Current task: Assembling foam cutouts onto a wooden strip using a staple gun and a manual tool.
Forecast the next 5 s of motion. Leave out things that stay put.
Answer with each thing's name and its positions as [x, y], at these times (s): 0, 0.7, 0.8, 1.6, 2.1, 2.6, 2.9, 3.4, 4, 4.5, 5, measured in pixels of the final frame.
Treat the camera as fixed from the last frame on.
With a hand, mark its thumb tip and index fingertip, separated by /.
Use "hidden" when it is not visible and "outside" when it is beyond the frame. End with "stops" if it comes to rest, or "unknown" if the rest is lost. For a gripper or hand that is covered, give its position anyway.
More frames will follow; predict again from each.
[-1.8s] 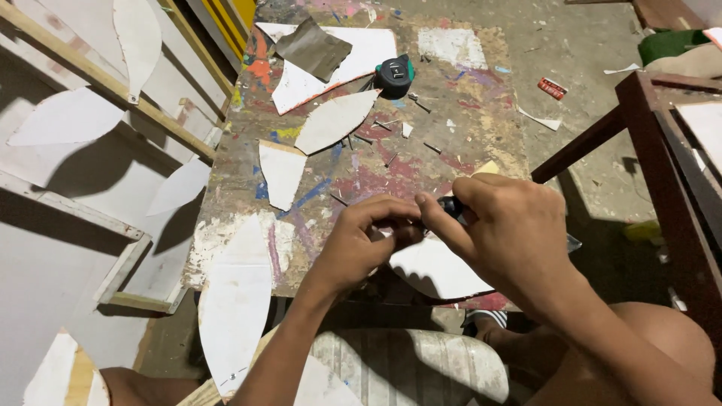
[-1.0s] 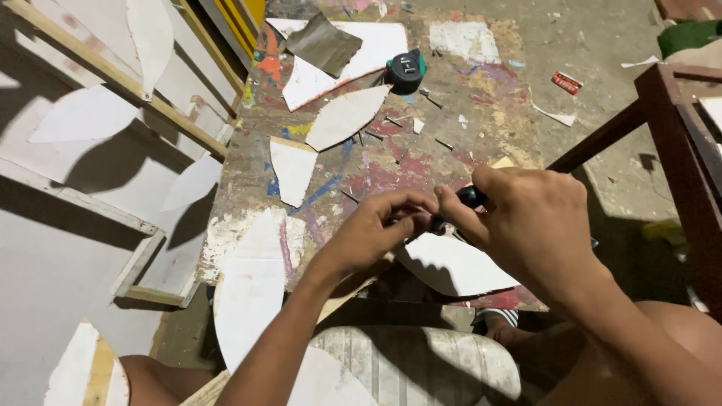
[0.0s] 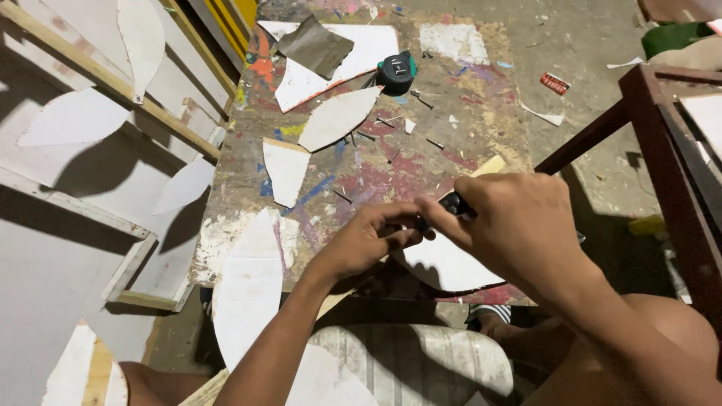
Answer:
black-handled screwdriver: [450, 205] [445, 198] [449, 199] [435, 220] [431, 222] [426, 221] [426, 221] [429, 221] [423, 233] [429, 218] [426, 234]
white leaf-shaped foam cutout: [449, 265] [444, 265] [450, 265] [454, 281] [443, 282] [439, 276] [431, 277] [437, 276] stops
long wooden strip: [338, 297] [334, 301] [336, 302] [341, 308] [339, 308] [334, 306] stops
left hand: [422, 238]/[437, 217] [415, 244]/[433, 223] [410, 242]/[432, 236] [399, 248]/[412, 239] [394, 251]/[412, 248] [390, 251]/[405, 242] [394, 246]/[404, 251] [393, 247]/[404, 241] [399, 247]/[411, 248] stops
right hand: [418, 205]/[482, 220] [420, 187]/[472, 203] [418, 202]/[458, 188] [436, 232]/[443, 206] [423, 239]/[436, 206] [413, 228]/[452, 216] [401, 234]/[446, 214] [431, 228]/[437, 203] [441, 240]/[420, 210] [400, 226]/[456, 233] [429, 241]/[436, 220]

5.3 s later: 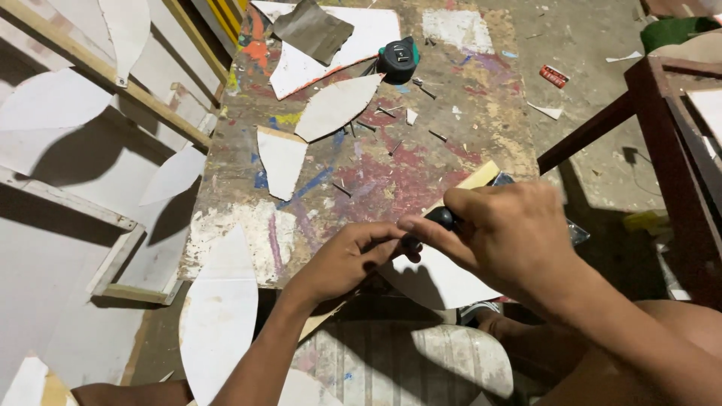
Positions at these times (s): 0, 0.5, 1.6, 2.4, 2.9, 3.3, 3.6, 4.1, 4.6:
black-handled screwdriver: [438, 219] [429, 227] [433, 221] [426, 226] [455, 227] [449, 216] [450, 228] [459, 215] [456, 211]
white leaf-shaped foam cutout: [440, 281] [446, 276] [488, 278] [488, 278] [488, 278] [488, 278] [462, 270] [475, 269] [459, 264]
long wooden strip: [328, 309] [329, 307] [353, 282] stops
left hand: [403, 241]/[416, 252] [404, 240]/[415, 254] [440, 218]/[431, 235] [440, 243]/[438, 199] [478, 205]/[462, 209] [480, 202]/[465, 211] [481, 204]/[456, 235] [484, 195]/[476, 215] [480, 194]/[467, 208]
right hand: [411, 223]/[479, 236] [456, 231]/[433, 200] [400, 237]/[455, 217] [443, 214]/[408, 175] [468, 230]/[443, 181] [488, 242]/[488, 186] [495, 258]/[498, 203] [489, 289]/[490, 237] [484, 282]/[484, 240]

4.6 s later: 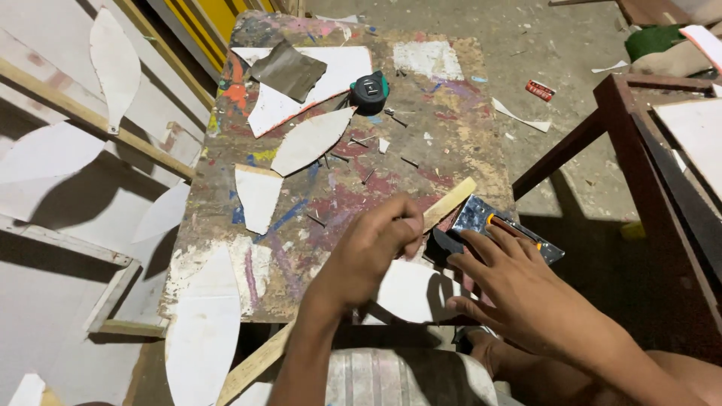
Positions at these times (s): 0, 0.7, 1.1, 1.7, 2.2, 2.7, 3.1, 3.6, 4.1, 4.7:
black-handled screwdriver: [400, 242] [401, 257] [396, 246] [408, 242] [397, 242] [405, 253] [415, 250] [399, 222] [380, 226] [391, 228]
white leaf-shaped foam cutout: [415, 292] [420, 293] [423, 294] [427, 292] [422, 294] [435, 301] stops
left hand: [420, 226]/[413, 239] [408, 238]/[421, 253] [423, 227]/[415, 238] [410, 220]/[421, 238] [412, 205]/[413, 230] [410, 226]/[422, 255] [439, 226]/[442, 253] [402, 192]/[408, 233] [396, 215]/[406, 209] [383, 193]/[404, 213]
right hand: [450, 306]/[450, 264] [459, 313]/[458, 275] [464, 318]/[467, 285] [460, 324]/[462, 293] [457, 291]/[466, 278] [497, 236]/[495, 239] [485, 243]/[488, 244] [490, 249]/[489, 250] [446, 260]/[435, 224] [414, 247]/[404, 202]

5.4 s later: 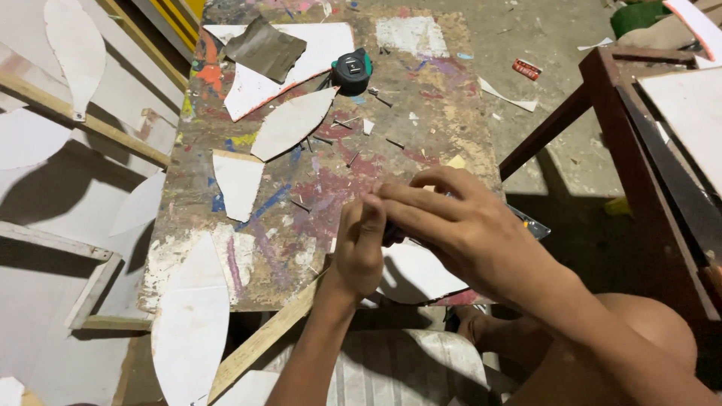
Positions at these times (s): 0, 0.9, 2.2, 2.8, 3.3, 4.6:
black-handled screwdriver: [390, 231] [377, 225] [379, 211] [382, 218] [388, 221] [381, 220]
left hand: [373, 201]/[389, 242] [367, 226]/[379, 208] [391, 215]/[389, 229] [416, 242]/[392, 234] [391, 243]/[400, 207] [409, 221]/[393, 208]
right hand: [409, 224]/[377, 200] [397, 218]/[374, 198] [357, 217]/[396, 208] [364, 255]/[403, 208] [381, 215]/[401, 209] [405, 226]/[378, 206]

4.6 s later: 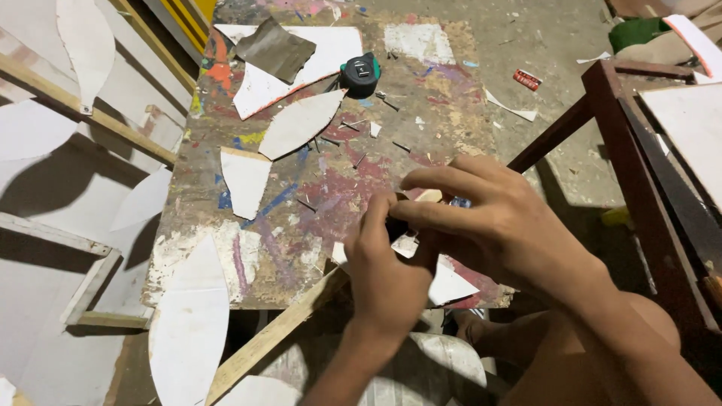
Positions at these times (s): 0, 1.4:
left hand: [422, 222]/[408, 209] [415, 231]/[411, 233]
right hand: [422, 226]/[395, 206] [418, 232]/[417, 216]

